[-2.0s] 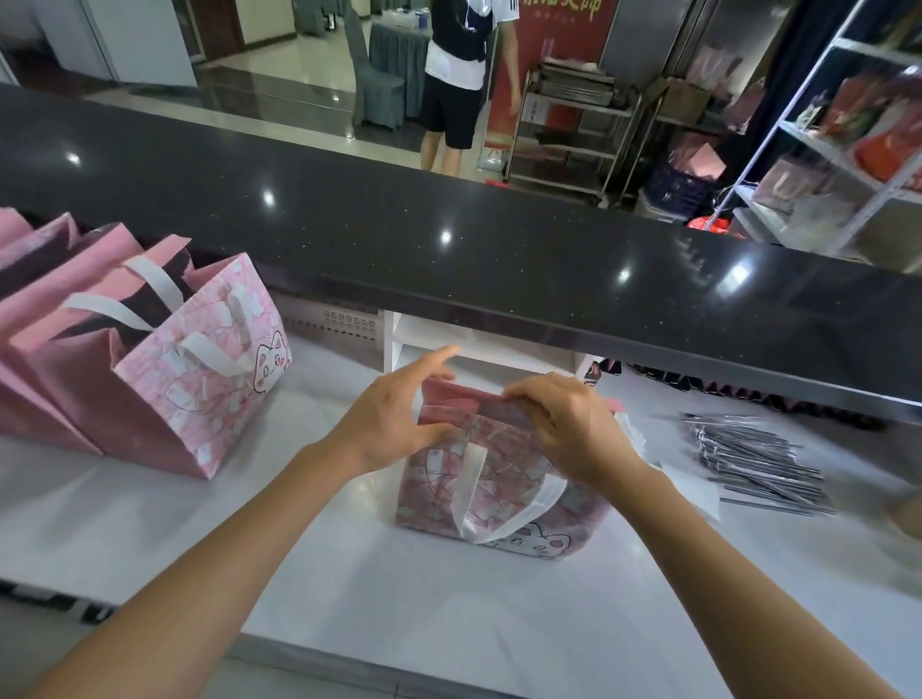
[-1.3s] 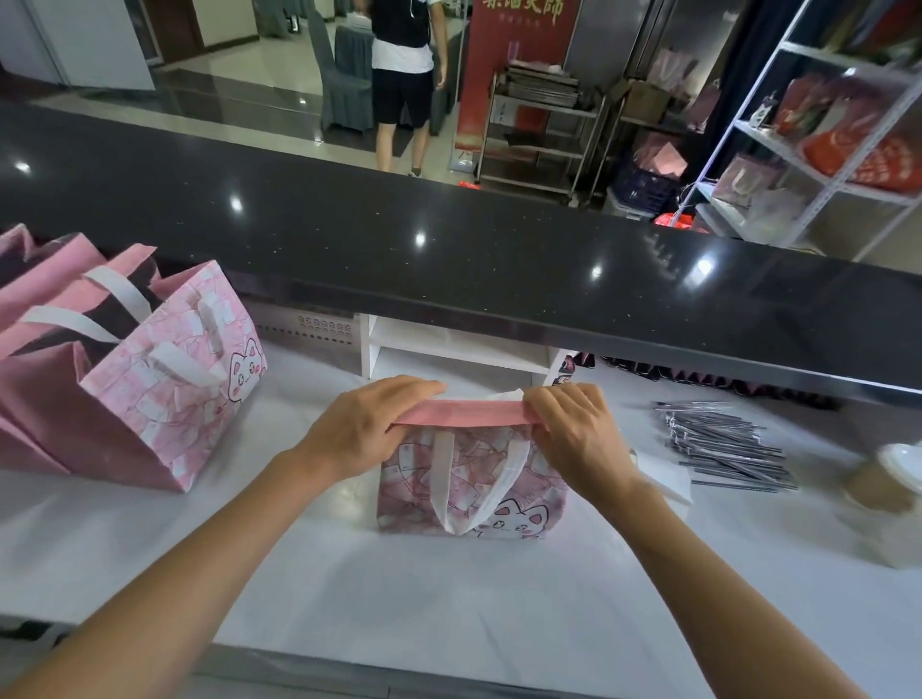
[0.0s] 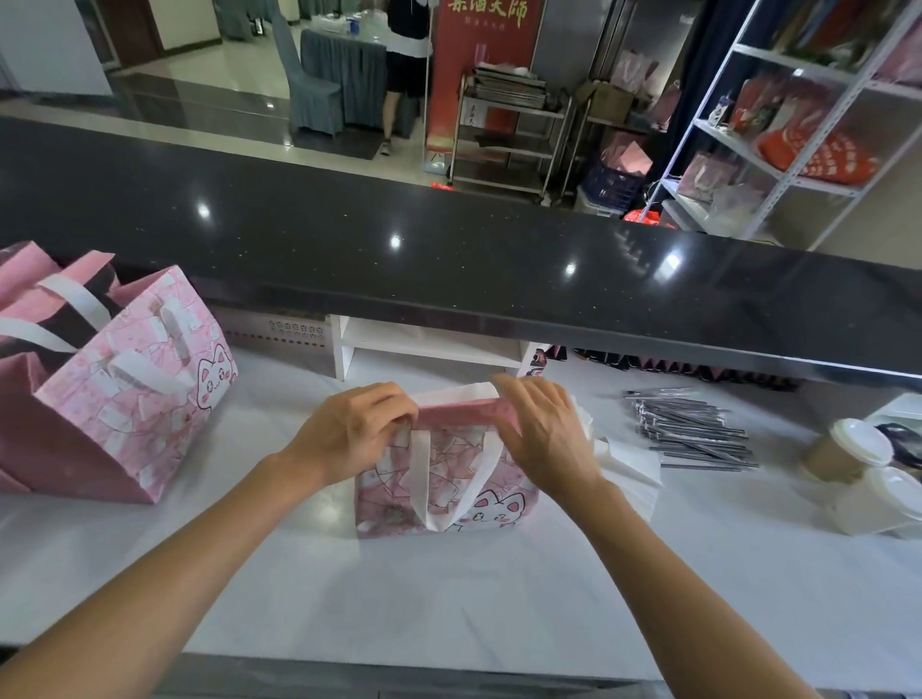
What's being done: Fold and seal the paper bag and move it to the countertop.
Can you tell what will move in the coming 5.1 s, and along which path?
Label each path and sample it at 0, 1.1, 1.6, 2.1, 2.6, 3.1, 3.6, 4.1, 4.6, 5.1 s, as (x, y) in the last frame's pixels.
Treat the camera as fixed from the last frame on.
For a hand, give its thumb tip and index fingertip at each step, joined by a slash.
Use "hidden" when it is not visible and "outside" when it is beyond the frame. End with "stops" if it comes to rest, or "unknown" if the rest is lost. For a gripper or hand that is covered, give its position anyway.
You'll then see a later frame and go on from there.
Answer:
pink cat-print bag: (447, 468) (408, 510) (399, 504) (385, 504) (376, 502) (391, 501) (394, 498) (385, 493) (328, 480) (355, 469)
left hand: (393, 425)/(407, 418) (392, 422)/(395, 429) (381, 422)/(387, 422) (419, 433)/(421, 435) (432, 432)/(427, 437) (413, 428)/(411, 431) (344, 431)/(344, 424) (326, 419)/(330, 404) (303, 509)/(285, 461) (338, 563)/(305, 513)
right hand: (497, 413)/(498, 386) (407, 426)/(431, 428) (442, 424)/(452, 426) (436, 435)/(458, 441) (450, 437)/(460, 450) (441, 435)/(446, 444) (436, 422)/(445, 427) (460, 433)/(474, 439) (346, 476)/(356, 466) (421, 524)/(423, 483)

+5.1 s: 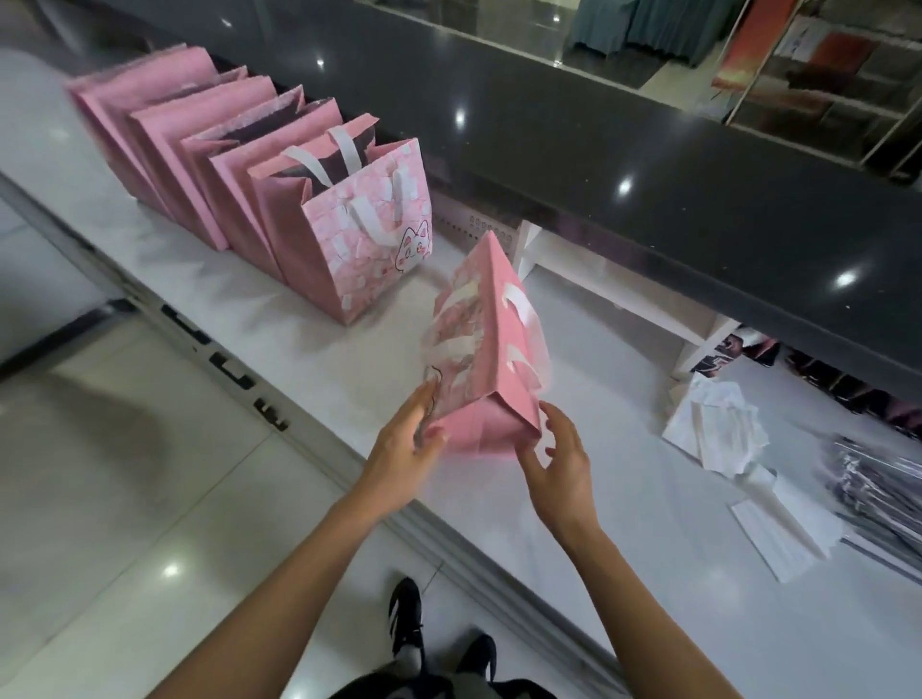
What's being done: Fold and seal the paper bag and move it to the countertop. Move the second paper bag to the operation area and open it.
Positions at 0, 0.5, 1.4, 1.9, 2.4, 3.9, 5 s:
pink cat-print bag: (486, 353) (457, 302) (606, 125) (620, 130) (628, 115) stops
pink cat-print bag: (346, 223) (346, 223) (346, 223) (346, 223) (346, 223) (503, 352) outside
left hand: (445, 424)/(436, 373) (405, 378)/(412, 361) (533, 94)/(553, 65) (534, 103)/(553, 59) (407, 143)/(429, 135) (488, 294)/(501, 304) outside
right hand: (523, 434)/(541, 402) (518, 390)/(522, 338) (618, 154)/(632, 90) (593, 160)/(627, 97) (502, 170)/(506, 136) (558, 372)/(555, 360) outside

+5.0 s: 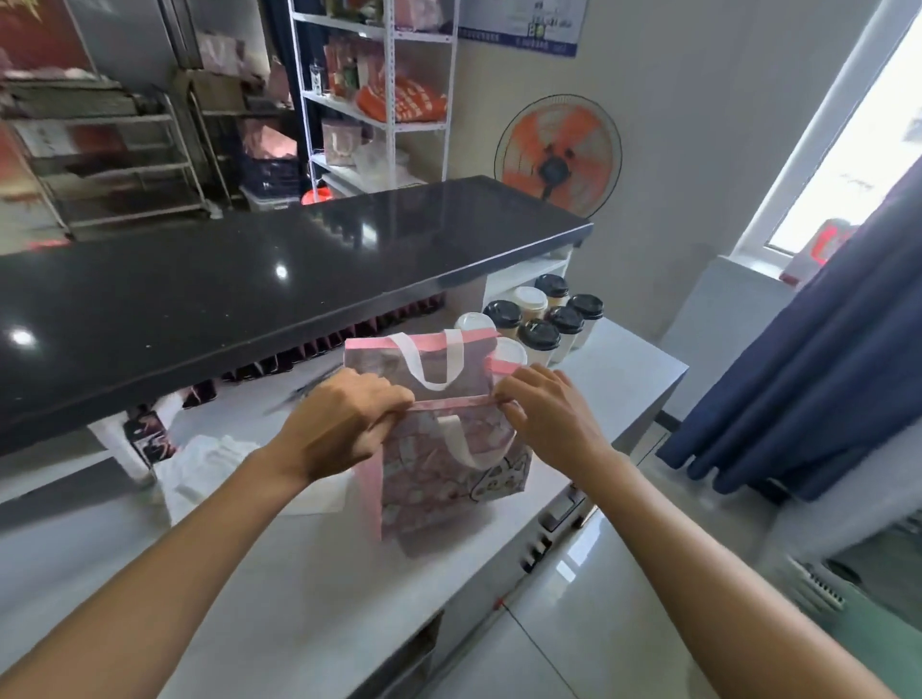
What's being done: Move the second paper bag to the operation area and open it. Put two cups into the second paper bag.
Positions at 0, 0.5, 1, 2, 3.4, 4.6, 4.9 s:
pink cat-print bag: (439, 440) (418, 396) (446, 396) (455, 394) (420, 403) stops
white cup with white lid: (507, 356) (507, 356) (497, 371) (483, 344) (405, 421) (380, 436) (379, 439)
left hand: (397, 406)/(403, 409) (390, 378)/(379, 382) (493, 338)/(490, 338) (479, 331)/(472, 334) (415, 419)/(365, 351) (418, 415)/(371, 354) (415, 415)/(370, 360)
right hand: (505, 409)/(507, 403) (462, 366)/(458, 363) (533, 336)/(520, 327) (531, 331)/(516, 296) (421, 425)/(385, 396) (402, 429)/(373, 405) (396, 432)/(363, 406)

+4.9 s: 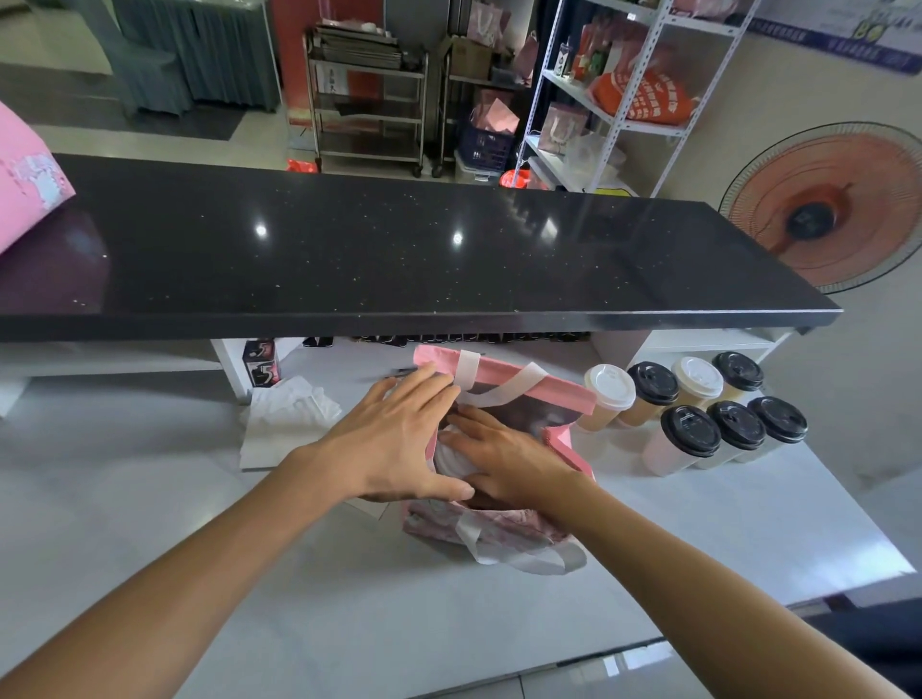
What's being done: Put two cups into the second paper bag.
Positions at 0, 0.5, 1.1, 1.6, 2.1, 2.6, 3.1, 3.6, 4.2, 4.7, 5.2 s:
pink cat-print bag: (493, 461) (487, 467) (494, 467) (516, 465) (535, 452) (533, 451) (509, 462) (504, 475) (500, 474) stops
white cup with white lid: (452, 455) (444, 471) hidden hidden hidden hidden hidden hidden hidden (478, 477) (478, 477)
brown cup with white lid: (605, 393) (605, 393) (605, 393) (605, 393) (601, 395) (601, 374) (621, 348) (575, 414) (539, 450) (528, 450) (540, 463)
left hand: (475, 483)/(459, 389) (468, 490)/(453, 394) (475, 469)/(464, 375) (556, 418)/(561, 367) (591, 397)/(591, 356) (578, 402)/(578, 368) (543, 448)/(539, 386) (524, 486)/(501, 411) (516, 489)/(503, 391) (513, 510)/(504, 390) (515, 511)/(498, 396)
right hand: (460, 474)/(439, 427) (448, 486)/(428, 451) (446, 474)/(435, 442) (607, 391)/(595, 387) (606, 398)/(601, 364) (599, 380)/(602, 344) (630, 350)/(656, 297) (572, 440)/(580, 359) (529, 479)/(521, 399) (518, 477)/(517, 412) (519, 475)/(544, 432)

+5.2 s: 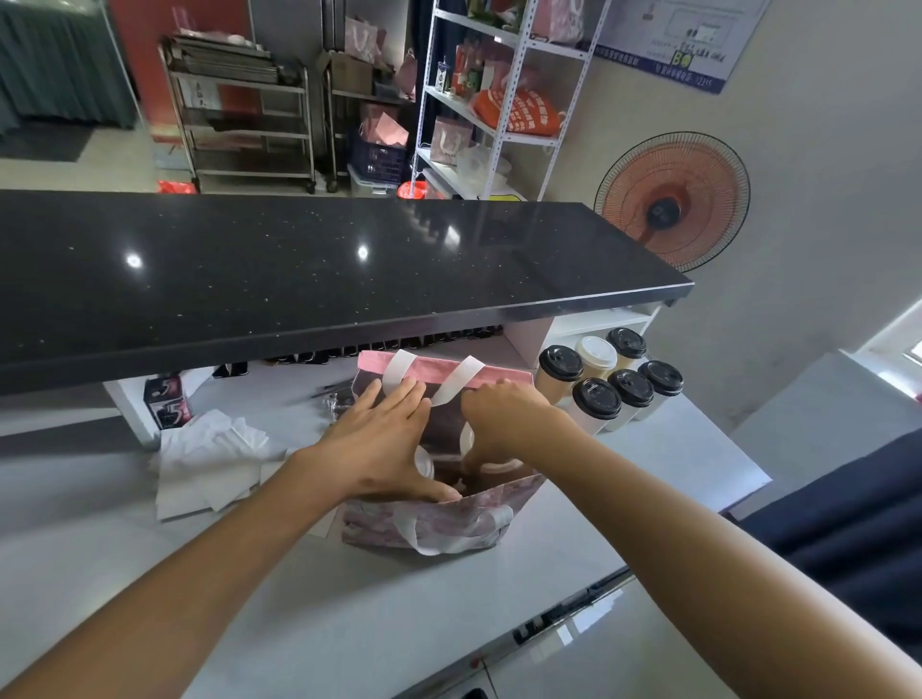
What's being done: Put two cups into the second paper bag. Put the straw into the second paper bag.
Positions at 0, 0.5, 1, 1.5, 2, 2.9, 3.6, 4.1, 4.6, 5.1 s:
pink cat-print bag: (436, 461) (438, 466) (436, 468) (436, 470) (442, 468) (425, 481) (86, 595) (57, 604) (65, 578) (65, 578)
brown cup with white lid: (475, 447) (464, 455) (461, 467) (457, 477) (458, 477) hidden hidden hidden (104, 607) (104, 607)
left hand: (459, 491)/(429, 392) (457, 504)/(423, 395) (456, 510)/(422, 402) (463, 506)/(428, 404) (460, 465)/(444, 406) (399, 496)/(411, 495) outside (95, 529)/(105, 503) (387, 415)/(384, 407) (383, 460)/(381, 449)
right hand: (459, 461)/(475, 418) (460, 463)/(464, 427) (453, 478)/(455, 440) (456, 497)/(453, 457) (458, 483)/(449, 455) (480, 384)/(468, 380) (142, 441)/(117, 444) (186, 432)/(168, 418) (432, 407)/(431, 410) (419, 417)/(410, 416)

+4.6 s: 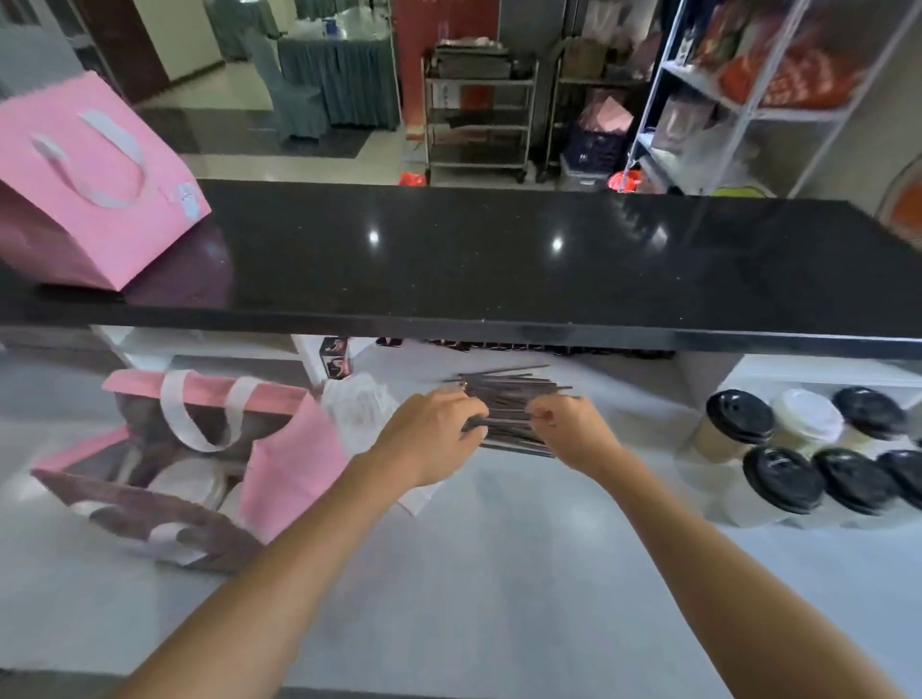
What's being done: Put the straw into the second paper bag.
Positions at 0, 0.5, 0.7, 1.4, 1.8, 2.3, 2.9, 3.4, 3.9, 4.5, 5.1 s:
pink cat-print bag: (194, 473) (194, 473) (194, 473) (194, 473) (194, 473) (194, 473) (194, 473) (194, 473) (199, 497) (199, 491) (218, 486)
dark wrapped straws: hidden (509, 442) (514, 442) (513, 447) (514, 452) (512, 458) (472, 380) (183, 395) (132, 457) (148, 474) hidden
left hand: (481, 422)/(484, 412) (483, 463)/(487, 451) (484, 472)/(487, 458) (479, 477)/(483, 472) (474, 487)/(481, 472) (471, 490)/(477, 469) (437, 420)/(445, 399) (128, 457)/(140, 455) (99, 511)/(78, 542) (101, 533)/(92, 544) (109, 521)/(113, 514)
right hand: (544, 425)/(543, 427) (535, 430)/(527, 425) (517, 441)/(517, 441) (529, 450)/(524, 443) (533, 455)/(523, 443) (536, 456)/(527, 459) (483, 394)/(478, 388) (220, 399)/(210, 392) (189, 447)/(186, 444) (199, 454)/(192, 447) (212, 410)/(198, 404)

